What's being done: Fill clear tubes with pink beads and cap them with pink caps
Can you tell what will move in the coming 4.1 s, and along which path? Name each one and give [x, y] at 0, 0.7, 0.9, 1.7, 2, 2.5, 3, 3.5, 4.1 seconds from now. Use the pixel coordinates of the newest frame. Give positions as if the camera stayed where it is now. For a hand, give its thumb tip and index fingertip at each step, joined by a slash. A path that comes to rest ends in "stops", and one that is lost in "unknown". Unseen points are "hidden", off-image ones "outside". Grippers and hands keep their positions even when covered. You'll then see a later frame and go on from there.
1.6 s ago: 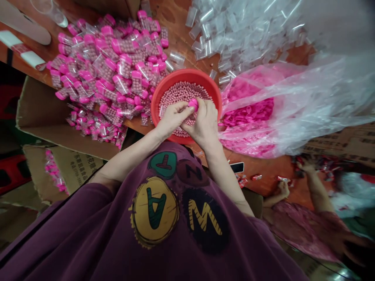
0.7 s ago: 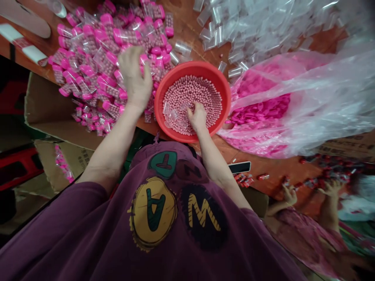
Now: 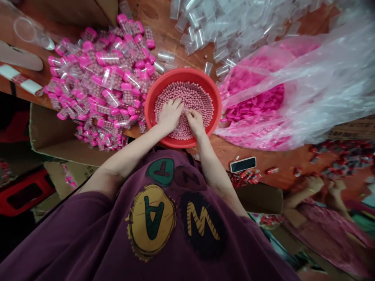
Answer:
clear plastic tube: [183, 112] [191, 113] [192, 114] [188, 110] [186, 118] [185, 126] [186, 127] [183, 124] [186, 121]
pink cap: hidden hidden [227, 117] [199, 104] [190, 110] [187, 119] [189, 121] [186, 118] [186, 113]
left hand: [178, 113]/[184, 106] [192, 117]/[192, 115] [195, 119]/[196, 115] [194, 110]/[193, 109] [195, 113]/[193, 114] [193, 121]/[191, 123] [194, 123]/[190, 126] [188, 120]/[188, 119] [189, 117]/[189, 117]
right hand: [183, 110]/[184, 115] [229, 120]/[229, 116] [228, 115]/[227, 114] [204, 108]/[200, 101] [194, 112]/[188, 107] [190, 123]/[186, 121] [192, 123]/[184, 117] [193, 118]/[193, 109] [180, 127]/[184, 105]

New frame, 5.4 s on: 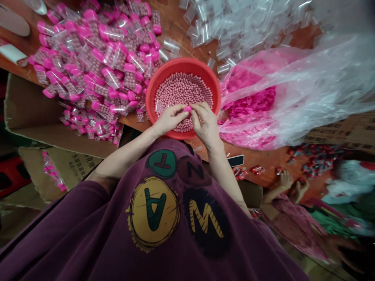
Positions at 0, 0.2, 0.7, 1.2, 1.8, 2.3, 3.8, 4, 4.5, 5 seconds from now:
clear plastic tube: [185, 116] [183, 117] [183, 116] [186, 116] [186, 116] [185, 120] [115, 55] [114, 54] hidden hidden
pink cap: [188, 109] [185, 107] [185, 109] [190, 107] [190, 108] [189, 112] [122, 51] [122, 49] hidden hidden
clear plastic tube: hidden hidden hidden hidden hidden hidden [161, 105] [163, 104] [183, 112] [173, 84]
left hand: [192, 112]/[191, 112] [190, 109]/[188, 112] [191, 108]/[186, 114] [188, 108]/[188, 113] [189, 109]/[190, 116] [191, 112]/[186, 123] [128, 67]/[116, 47] [148, 92]/[152, 87] [179, 114]/[183, 109] [179, 91]/[181, 94]
right hand: [189, 112]/[184, 106] [177, 121]/[183, 104] [177, 121]/[182, 104] [177, 122]/[186, 102] [187, 115]/[186, 103] [188, 113]/[188, 111] [160, 106]/[163, 105] [160, 109]/[161, 101] [181, 108]/[185, 106] [215, 124]/[212, 123]

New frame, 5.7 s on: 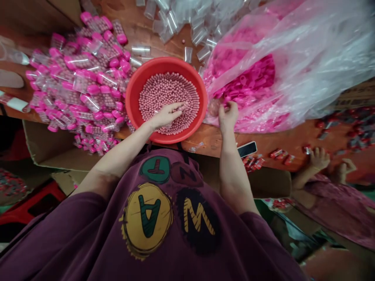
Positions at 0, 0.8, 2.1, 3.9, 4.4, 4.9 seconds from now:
clear plastic tube: [181, 107] [179, 94] [175, 111] hidden hidden hidden
pink cap: [226, 106] [197, 130] [179, 103] hidden hidden hidden
clear plastic tube: hidden hidden hidden [173, 116] [173, 117] [166, 98]
left hand: [182, 113]/[187, 106] [185, 96]/[184, 97] [184, 105]/[180, 103] [93, 93]/[75, 82] [176, 118]/[175, 104] [167, 103]/[169, 102]
right hand: [220, 103]/[221, 100] [187, 127]/[190, 126] [183, 110]/[179, 108] [174, 118]/[174, 113] [174, 113]/[177, 113] [220, 102]/[217, 104]

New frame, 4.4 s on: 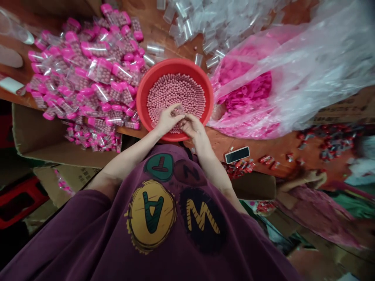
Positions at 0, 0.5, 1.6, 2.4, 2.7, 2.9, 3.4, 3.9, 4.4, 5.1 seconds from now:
clear plastic tube: [179, 117] [173, 98] [193, 107] [179, 108] [180, 110] [180, 109] [180, 114] [177, 114] [178, 115] [176, 117]
pink cap: hidden hidden [197, 97] [197, 109] [189, 109] [188, 106] [188, 105] [182, 106] [182, 108] [181, 110]
left hand: [182, 118]/[182, 105] [173, 103]/[175, 103] [197, 106]/[201, 104] [177, 100]/[187, 101] [178, 102]/[186, 106] [176, 102]/[186, 104] [177, 109]/[185, 104] [177, 108]/[181, 110] [171, 102]/[183, 104] [177, 110]/[180, 111]
right hand: [181, 113]/[183, 114] [222, 107]/[219, 109] [208, 96]/[208, 99] [190, 110]/[191, 103] [179, 114]/[183, 102] [186, 112]/[186, 102] [186, 111]/[188, 100] [185, 112]/[183, 104] [187, 109]/[181, 104] [185, 111]/[180, 109]

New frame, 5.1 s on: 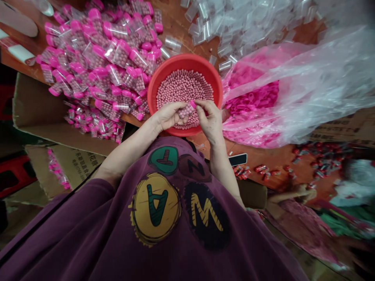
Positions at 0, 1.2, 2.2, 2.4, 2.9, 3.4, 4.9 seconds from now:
clear plastic tube: [186, 111] [185, 113] [187, 109] [188, 107] [189, 106] [193, 107] [195, 110]
pink cap: [193, 104] [192, 108] [193, 103] [194, 102] [196, 102] [199, 103] [202, 104]
left hand: [188, 104]/[191, 106] [189, 109]/[194, 106] [184, 106]/[192, 96] [183, 114]/[192, 98] [189, 114]/[194, 98] [193, 112]/[196, 101] [197, 107]/[197, 103]
right hand: [197, 105]/[192, 103] [195, 107]/[192, 106] [198, 104]/[193, 101] [199, 105]/[194, 100] [201, 105]/[196, 99] [204, 105]/[199, 99] [207, 107]/[202, 102]

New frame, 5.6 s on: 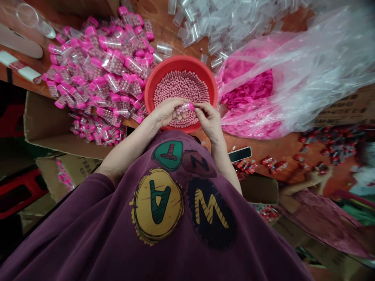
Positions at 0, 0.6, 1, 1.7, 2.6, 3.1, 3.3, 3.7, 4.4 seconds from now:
clear plastic tube: [183, 109] [189, 107] [189, 108] [192, 107] hidden hidden hidden [164, 115] [189, 115]
pink cap: [192, 107] [196, 101] [195, 101] [198, 101] [155, 103] [160, 105] [162, 106] [165, 108] [192, 108]
left hand: [186, 103]/[190, 103] [190, 104]/[194, 100] [190, 101]/[197, 100] [201, 106]/[199, 100] [161, 98]/[160, 104] unknown
right hand: [194, 108]/[190, 107] [200, 102]/[197, 98] [199, 102]/[195, 102] [203, 104]/[198, 101] unknown

